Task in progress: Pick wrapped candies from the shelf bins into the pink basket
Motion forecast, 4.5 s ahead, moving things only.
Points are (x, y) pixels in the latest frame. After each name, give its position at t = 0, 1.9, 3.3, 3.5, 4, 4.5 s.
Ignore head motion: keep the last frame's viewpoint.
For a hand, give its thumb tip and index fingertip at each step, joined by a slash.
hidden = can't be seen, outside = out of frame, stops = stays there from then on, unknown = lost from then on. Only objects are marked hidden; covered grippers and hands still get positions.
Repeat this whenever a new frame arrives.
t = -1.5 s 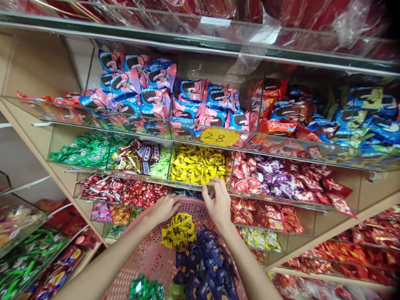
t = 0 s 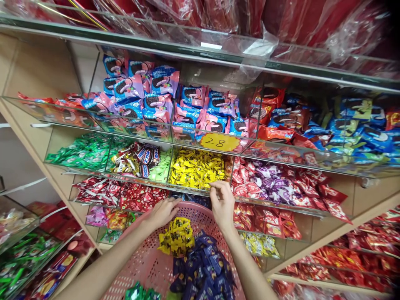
yellow wrapped candy: (214, 187) (186, 203) hidden hidden hidden hidden
right hand: (214, 188)/(210, 185) (186, 208)/(185, 200) (162, 233)/(167, 228) (164, 230)/(164, 228) stops

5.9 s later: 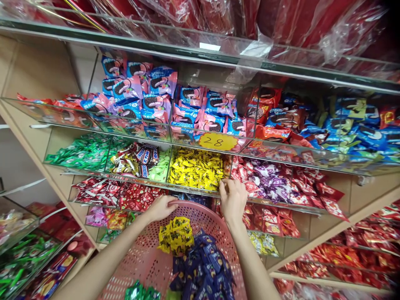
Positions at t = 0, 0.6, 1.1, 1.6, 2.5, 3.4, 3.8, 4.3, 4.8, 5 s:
yellow wrapped candy: hidden (217, 180) (211, 184) (173, 206) (165, 229) hidden hidden hidden hidden hidden
yellow wrapped candy: hidden hidden hidden hidden hidden hidden hidden (201, 174) (206, 179) (204, 189)
right hand: (222, 182)/(222, 183) (218, 185)/(217, 183) (211, 188)/(210, 185) (181, 208)/(179, 198) (166, 234)/(165, 236) (172, 215)/(175, 218) (205, 186)/(201, 185) (200, 174)/(201, 176) (207, 179)/(206, 179) (208, 182)/(207, 184)

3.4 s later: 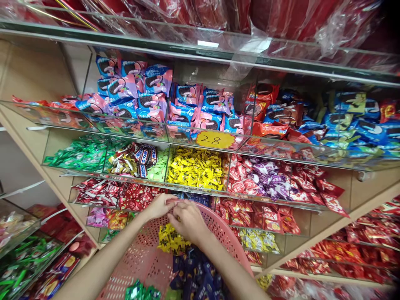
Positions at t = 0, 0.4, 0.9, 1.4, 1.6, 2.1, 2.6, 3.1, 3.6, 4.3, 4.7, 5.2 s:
yellow wrapped candy: hidden hidden (200, 173) (204, 178) (203, 188) (184, 209) (183, 211) (183, 207) (183, 205) (186, 219) (186, 227) (184, 221)
left hand: (176, 204)/(180, 200) (176, 203)/(179, 200) (176, 203)/(179, 200) (176, 203)/(179, 200) (176, 203)/(179, 200) (176, 203)/(179, 207) (180, 213)/(179, 215) (180, 211)/(178, 214) (181, 210)/(179, 213) (180, 200)/(177, 209) stops
right hand: (171, 215)/(174, 218) (204, 185)/(200, 184) (199, 173)/(199, 175) (206, 178)/(204, 177) (206, 181)/(206, 183) (189, 200)/(186, 203) (187, 203)/(186, 207) (187, 199)/(187, 204) (188, 202)/(188, 205) (187, 215)/(189, 217) (187, 228)/(188, 230) (186, 221)/(187, 224)

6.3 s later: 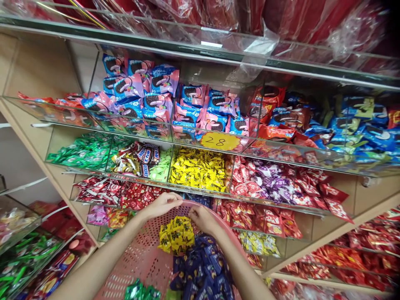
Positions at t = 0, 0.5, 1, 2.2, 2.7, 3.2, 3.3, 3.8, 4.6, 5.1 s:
yellow wrapped candy: hidden hidden (195, 163) (183, 215) (183, 216) (184, 217) (184, 216) (185, 213) (186, 208) (186, 207)
left hand: (182, 202)/(180, 208) (179, 202)/(184, 201) (178, 202)/(182, 200) (180, 208)/(179, 211) (180, 211)/(179, 213) (182, 214)/(182, 213) (182, 214)/(181, 214) (181, 213)/(179, 216) stops
right hand: (191, 214)/(191, 219) (189, 196)/(191, 204) (194, 161)/(197, 172) (188, 217)/(190, 220) (189, 215)/(189, 217) (188, 215)/(188, 217) (188, 214)/(188, 216) (190, 210)/(191, 213) (190, 210)/(191, 214) (191, 205)/(192, 210)

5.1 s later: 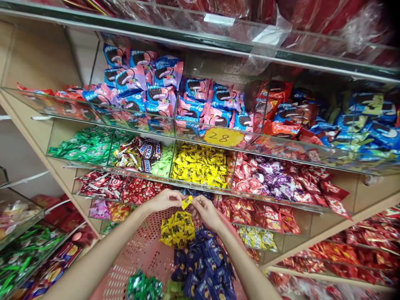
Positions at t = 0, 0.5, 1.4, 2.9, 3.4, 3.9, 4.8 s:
yellow wrapped candy: (187, 202) (186, 210) hidden hidden hidden hidden hidden
yellow wrapped candy: hidden hidden hidden (199, 167) (189, 202) (185, 206) (184, 209)
left hand: (184, 205)/(182, 207) (184, 198)/(182, 206) (184, 198)/(181, 204) (180, 199)/(183, 196) (177, 202)/(179, 208) (183, 201)/(180, 206) (183, 203)/(182, 205)
right hand: (193, 200)/(193, 205) (190, 206)/(191, 211) (188, 205)/(187, 207) (198, 163)/(197, 166) (193, 203)/(194, 207) (187, 212)/(189, 214) (184, 215)/(187, 220)

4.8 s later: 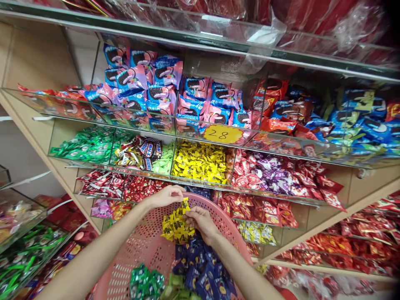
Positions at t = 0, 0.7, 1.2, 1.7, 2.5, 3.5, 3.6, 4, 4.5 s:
pink perforated basket: (174, 257) (175, 257) (175, 259) (175, 260) (176, 258) (177, 252) (176, 251) (180, 251) (180, 252)
left hand: (185, 199)/(183, 202) (186, 199)/(182, 203) (185, 202)/(182, 205) (188, 198)/(187, 202) (189, 199)/(187, 202) (181, 194)/(183, 195) stops
right hand: (186, 211)/(189, 216) (183, 214)/(185, 218) (183, 211)/(186, 204) (182, 212)/(184, 205) (173, 214)/(170, 210) (178, 203)/(178, 206) (184, 193)/(185, 196) (217, 154)/(211, 151) (216, 153)/(212, 153)

